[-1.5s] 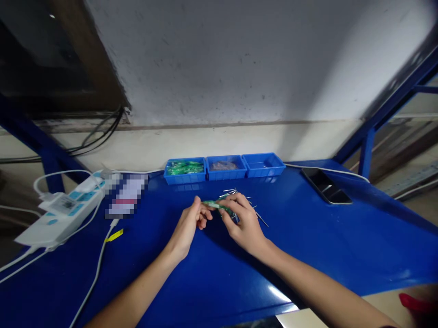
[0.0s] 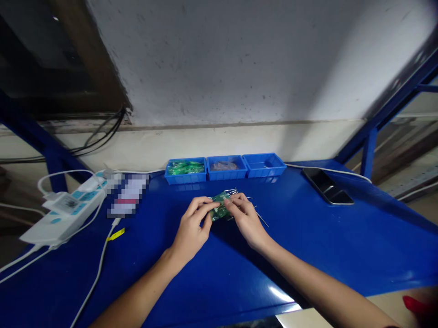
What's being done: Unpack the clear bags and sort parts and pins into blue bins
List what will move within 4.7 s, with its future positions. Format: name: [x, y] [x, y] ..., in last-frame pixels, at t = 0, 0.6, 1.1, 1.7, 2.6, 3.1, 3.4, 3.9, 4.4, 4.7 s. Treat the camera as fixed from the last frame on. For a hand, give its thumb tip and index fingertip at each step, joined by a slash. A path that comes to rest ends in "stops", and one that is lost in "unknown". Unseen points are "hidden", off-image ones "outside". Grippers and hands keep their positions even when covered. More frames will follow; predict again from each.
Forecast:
small clear bag of green parts: [220, 207] [214, 205] [218, 199] [207, 200] [203, 196] [177, 166] hidden hidden hidden hidden
small clear bag of green parts: hidden hidden hidden [226, 209] [226, 209] [226, 209] [228, 207] [223, 204] [219, 200] [217, 200]
left hand: [210, 212]/[219, 206] [207, 201]/[210, 205] [216, 213]/[219, 207] [206, 204]/[210, 198] [202, 198]/[203, 196] [173, 170]/[178, 168] [176, 173]/[178, 172] [220, 208]/[218, 200] [208, 193]/[215, 199] [214, 202]/[211, 191]
right hand: [226, 199]/[221, 210] [227, 212]/[212, 207] [224, 202]/[217, 201] [218, 212]/[214, 209] [220, 217]/[209, 207] [219, 214]/[215, 205] [224, 206]/[220, 202] [229, 208]/[224, 197] [231, 207]/[221, 203] [228, 207]/[219, 203]

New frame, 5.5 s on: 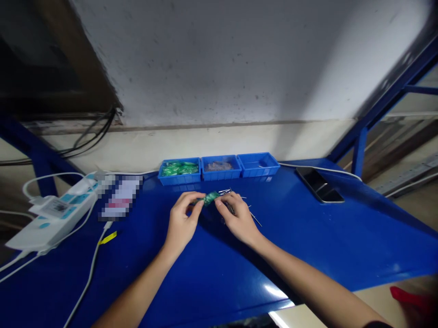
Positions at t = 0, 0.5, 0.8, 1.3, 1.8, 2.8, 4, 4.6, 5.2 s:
small clear bag of green parts: [211, 198] [218, 194] [210, 205] [215, 203] [208, 200] [206, 197] [215, 198] [207, 199] [204, 206]
left hand: [203, 202]/[205, 197] [218, 219]/[222, 208] [201, 196]/[209, 198] [210, 212]/[219, 208] [198, 192]/[210, 202] [202, 199]/[203, 195] [211, 210]/[217, 209] [205, 203]/[209, 204] [204, 199]/[210, 201]
right hand: [217, 202]/[214, 204] [221, 197]/[219, 197] [223, 212]/[211, 205] [220, 196]/[219, 206] [222, 207]/[213, 205] [224, 214]/[208, 204] [225, 193]/[214, 204] [212, 212]/[206, 204] [215, 217]/[204, 198]

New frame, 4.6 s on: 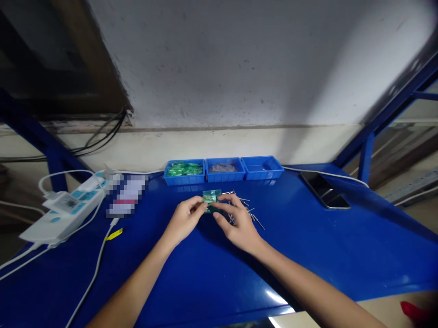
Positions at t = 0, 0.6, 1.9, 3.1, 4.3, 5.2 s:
small clear bag of green parts: [211, 200] [208, 206] [182, 167] hidden hidden hidden
pile of metal pins: [237, 209] [237, 209] [237, 209] [235, 215] [229, 219] [226, 224]
left hand: [209, 204]/[213, 205] [209, 199]/[214, 202] [203, 173]/[198, 177] [232, 218]/[236, 206] [219, 208]/[224, 205] [220, 211]/[220, 214]
right hand: [216, 213]/[210, 205] [219, 218]/[209, 199] [242, 192]/[243, 195] [230, 230]/[227, 189] [240, 203]/[237, 204] [227, 215]/[225, 213]

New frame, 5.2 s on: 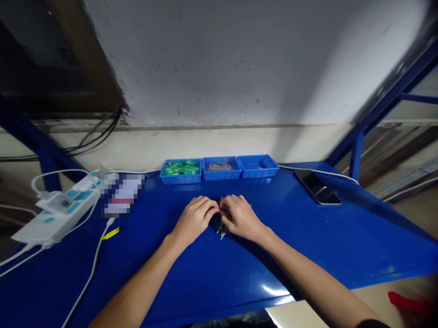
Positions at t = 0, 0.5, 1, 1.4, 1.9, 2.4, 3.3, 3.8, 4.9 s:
left hand: [217, 208]/[217, 211] [217, 207]/[215, 211] [214, 205]/[210, 216] [216, 207]/[211, 217] [214, 204]/[209, 216] [213, 203]/[209, 215] [213, 203]/[208, 215] [217, 208]/[213, 219] [221, 214]/[222, 217]
right hand: [224, 212]/[222, 210] [224, 211]/[223, 211] [222, 212]/[222, 215] [222, 214]/[224, 219] [227, 209]/[220, 206] [227, 209]/[219, 208] [222, 210]/[219, 211] [225, 215]/[228, 221] [228, 208]/[232, 219]

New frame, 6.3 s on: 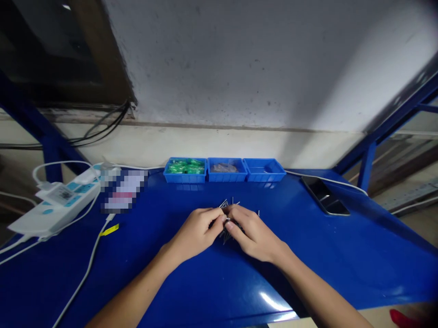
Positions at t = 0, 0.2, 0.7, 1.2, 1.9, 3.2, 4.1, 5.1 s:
thin metal pin: [226, 217] [226, 214] [229, 213] [334, 214] hidden hidden hidden hidden
thin metal pin: hidden hidden hidden hidden [216, 208] [222, 210] [270, 176] hidden
left hand: [223, 216]/[218, 230] [220, 209]/[217, 226] [219, 212]/[221, 217] [216, 212]/[215, 206] [207, 205]/[210, 210] [213, 203]/[213, 216] [207, 209]/[206, 207] [218, 217]/[218, 219]
right hand: [227, 222]/[227, 228] [233, 217]/[232, 224] [233, 216]/[229, 217] [346, 223]/[311, 219] [236, 203]/[233, 199] [231, 211]/[230, 216] [278, 178]/[273, 179] [230, 194]/[222, 188]

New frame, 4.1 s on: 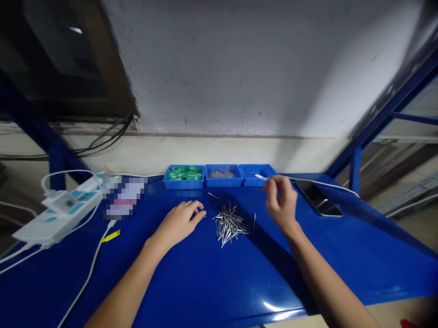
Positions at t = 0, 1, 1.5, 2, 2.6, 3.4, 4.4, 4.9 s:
left hand: [205, 211]/[205, 210] [216, 219]/[216, 221] [214, 213]/[221, 208] [212, 210]/[214, 213] [206, 203]/[204, 213] [207, 204]/[206, 213] [208, 204]/[205, 220] [198, 207]/[200, 217]
right hand: [270, 179]/[265, 180] [226, 196]/[219, 190] [217, 207]/[221, 201] [216, 209]/[222, 204] [219, 208]/[218, 211] [218, 210]/[218, 216] [218, 211]/[216, 212] [224, 203]/[222, 207]

